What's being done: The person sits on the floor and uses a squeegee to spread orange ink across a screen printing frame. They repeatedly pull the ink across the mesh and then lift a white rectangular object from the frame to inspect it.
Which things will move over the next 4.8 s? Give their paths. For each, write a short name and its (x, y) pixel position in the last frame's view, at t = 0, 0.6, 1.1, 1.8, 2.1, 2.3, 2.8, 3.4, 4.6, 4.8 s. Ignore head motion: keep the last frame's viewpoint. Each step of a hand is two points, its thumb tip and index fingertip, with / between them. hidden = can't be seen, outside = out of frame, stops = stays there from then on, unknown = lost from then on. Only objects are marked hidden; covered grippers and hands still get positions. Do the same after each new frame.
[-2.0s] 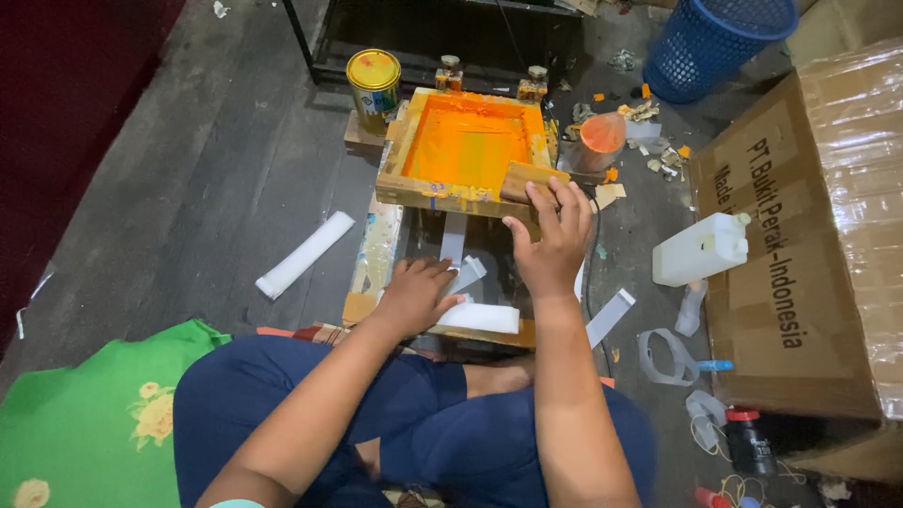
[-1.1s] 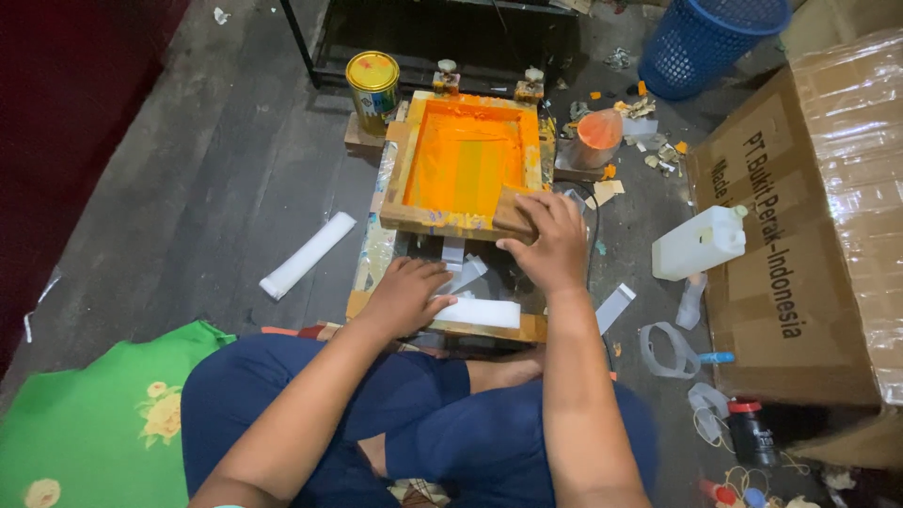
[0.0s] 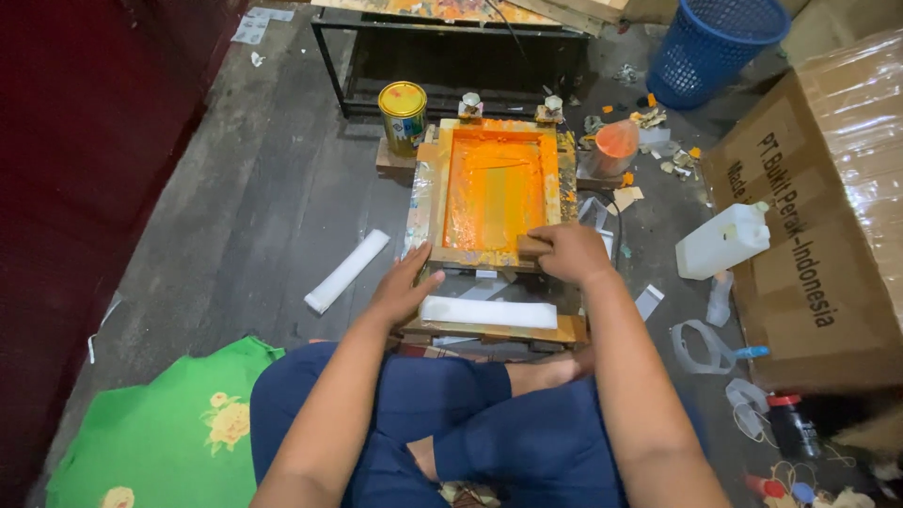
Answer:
wooden squeegee: (538, 246) (504, 206) (499, 233) (500, 214) (497, 213) (495, 222) (497, 238) (495, 218) (497, 219) (496, 239)
left hand: (444, 273)/(428, 246) (447, 256)/(431, 225) (449, 266)/(430, 236) (453, 262)/(427, 232) (452, 254)/(427, 225) (453, 259)/(426, 228) (450, 277)/(422, 247) (450, 258)/(426, 229) (448, 269)/(423, 240) (449, 280)/(423, 249)
right hand: (542, 258)/(532, 233) (516, 219)/(500, 199) (510, 242)/(493, 224) (518, 226)/(501, 207) (507, 226)/(492, 205) (505, 233)/(489, 213) (507, 244)/(491, 233) (507, 232)/(494, 210) (508, 234)/(494, 213) (510, 248)/(495, 229)

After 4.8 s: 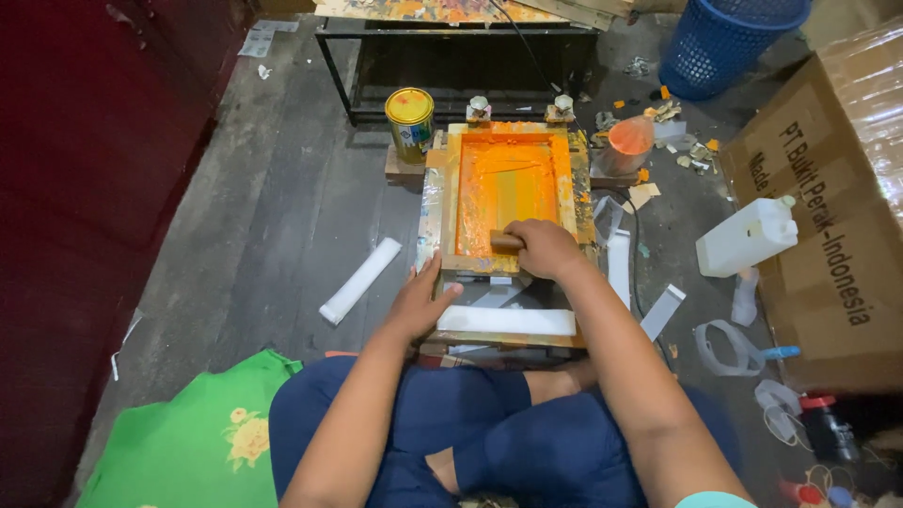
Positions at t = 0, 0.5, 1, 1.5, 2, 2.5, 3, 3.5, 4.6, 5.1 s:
wooden squeegee: (509, 241) (511, 225) (507, 214) (507, 234) (504, 210) (501, 247) (507, 209) (513, 247) (554, 252) (555, 250)
left hand: (463, 286)/(435, 255) (470, 277)/(441, 247) (461, 265)/(437, 239) (468, 283)/(439, 255) (468, 252)/(443, 226) (469, 284)/(442, 259) (469, 254)/(443, 229) (462, 292)/(441, 268) (456, 294)/(456, 276) (470, 299)/(470, 282)
right hand: (524, 251)/(507, 231) (525, 232)/(513, 224) (517, 224)/(504, 209) (524, 242)/(507, 229) (517, 221)/(503, 205) (512, 262)/(499, 246) (519, 221)/(502, 203) (527, 257)/(514, 248) (553, 273)/(551, 234) (545, 276)/(545, 232)

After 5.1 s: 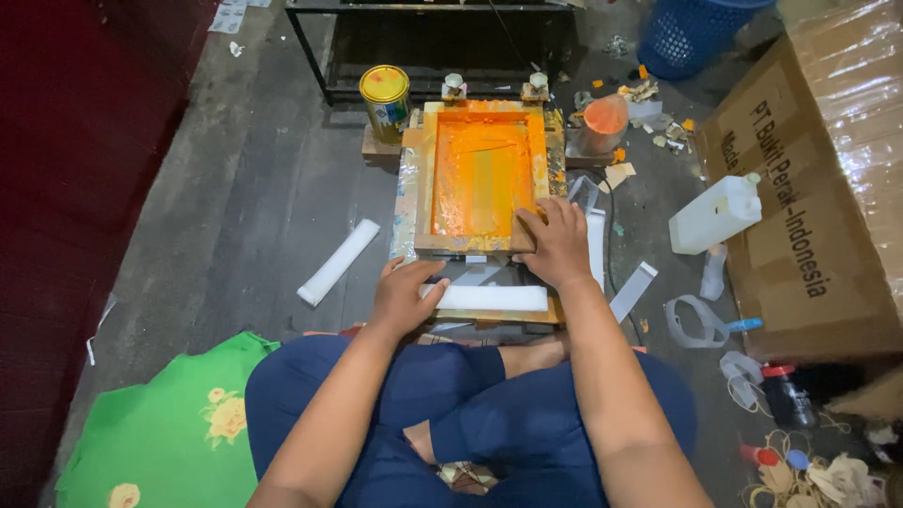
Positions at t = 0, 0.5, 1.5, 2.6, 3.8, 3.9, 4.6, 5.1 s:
wooden squeegee: (529, 231) (539, 197) (532, 216) (535, 224) stops
translucent white plastic strip: hidden (478, 238) (445, 274) (468, 290) (518, 272) (524, 277) (530, 317) (489, 294)
left hand: (445, 280)/(445, 263) (479, 278)/(478, 262) (388, 286)/(398, 278) (408, 281)/(406, 268) (444, 296)/(443, 276) (451, 299)/(448, 277) (457, 313)/(454, 290) (421, 288)/(420, 272)
right hand: (521, 257)/(520, 214) (523, 228)/(534, 197) (519, 241)/(531, 203) (523, 298)/(525, 279) (574, 281)/(570, 272) (567, 280)/(563, 265) (472, 307)/(468, 288) (531, 291)/(530, 278)

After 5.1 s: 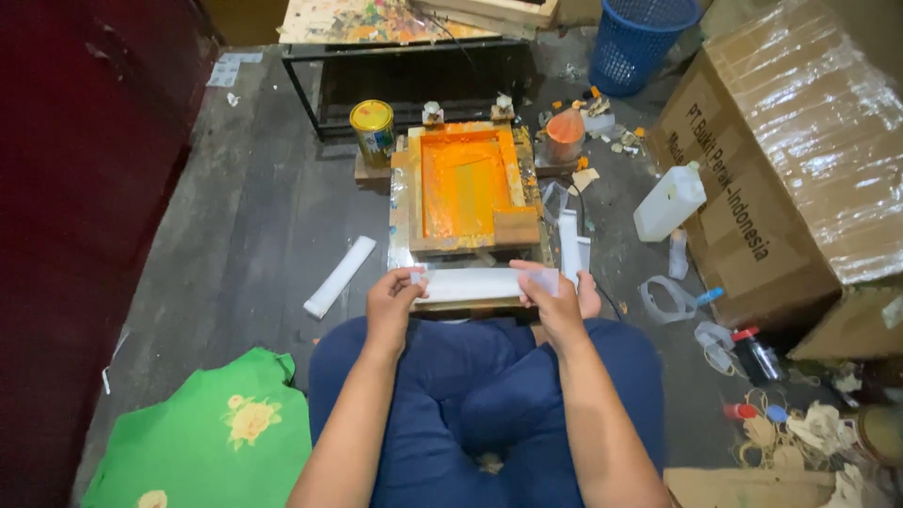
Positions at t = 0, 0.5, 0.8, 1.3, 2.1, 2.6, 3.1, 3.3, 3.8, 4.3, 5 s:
translucent white plastic strip: (483, 284) (473, 281) (480, 304) (436, 295) (413, 285) (348, 256) (342, 264) (343, 264) (343, 271) (349, 277) (340, 258)
left hand: (423, 283)/(420, 271) (428, 281)/(426, 262) (460, 295)/(456, 269) (388, 298)/(379, 281) (354, 300)/(360, 290) (317, 297)/(314, 287) (315, 293)/(317, 296) (321, 297)/(320, 298) (324, 302)/(311, 294) (324, 306)/(322, 305) (336, 265)/(302, 248)
right hand: (519, 277)/(517, 266) (527, 281)/(523, 270) (514, 295)/(518, 286) (500, 288)/(495, 281) (473, 266)/(473, 259) (381, 220)/(373, 210) (366, 236)/(364, 237) (366, 242)/(363, 240) (369, 251)/(353, 237) (379, 255)/(362, 246) (386, 263)/(361, 243)

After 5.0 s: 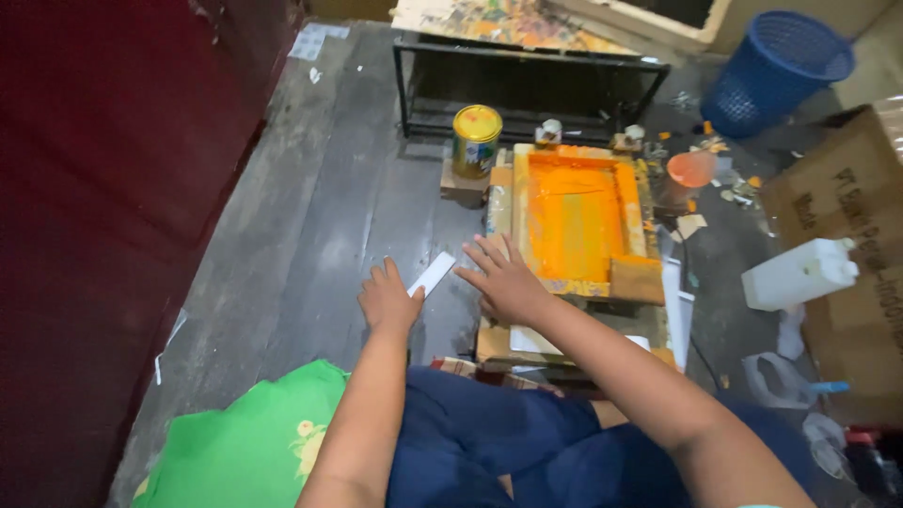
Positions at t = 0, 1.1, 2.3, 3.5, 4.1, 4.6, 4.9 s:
translucent white plastic strip: (426, 279) (429, 298) stops
translucent white plastic strip: hidden (583, 344) (583, 344) (586, 345) (585, 334) (591, 313) (593, 306)
left hand: (421, 286)/(386, 261) (548, 356)/(544, 319) (546, 353)/(542, 327) (548, 356)/(543, 329) (549, 342)/(542, 318) (535, 313)/(528, 299) (525, 304)/(522, 297)
right hand: (484, 298)/(460, 271) (614, 368)/(603, 329) (627, 361)/(620, 337) (631, 365)/(632, 341) (634, 351)/(632, 326) (639, 336)/(640, 308) (636, 330)/(642, 291)

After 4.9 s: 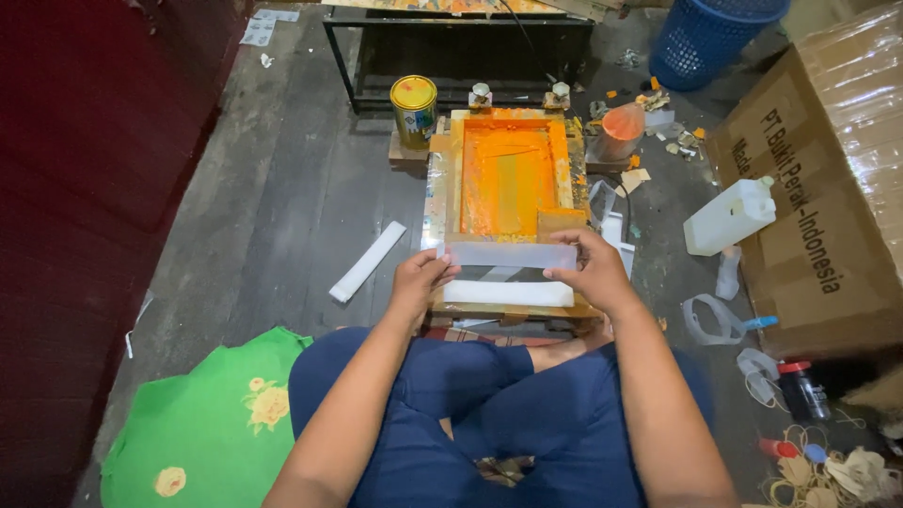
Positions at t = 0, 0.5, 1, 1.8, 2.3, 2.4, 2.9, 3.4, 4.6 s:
translucent white plastic strip: (509, 254) (511, 253) (532, 279) (520, 269) (504, 264) (499, 262) (471, 252) (466, 249) (451, 268)
left hand: (448, 257)/(449, 252) (447, 263)/(449, 258) (472, 278)/(473, 270) (461, 276)/(461, 268) (444, 265)/(444, 259) (439, 263)/(438, 257) (411, 252)/(413, 245) (408, 250)/(410, 243) (467, 278)/(473, 252)
right hand: (548, 273)/(552, 236) (520, 258)/(517, 238) (487, 280)/(485, 299) (503, 265)/(491, 253) (511, 259)/(499, 248) (513, 258)/(504, 246) (525, 250)/(517, 237) (532, 250)/(524, 241) (497, 279)/(498, 274)

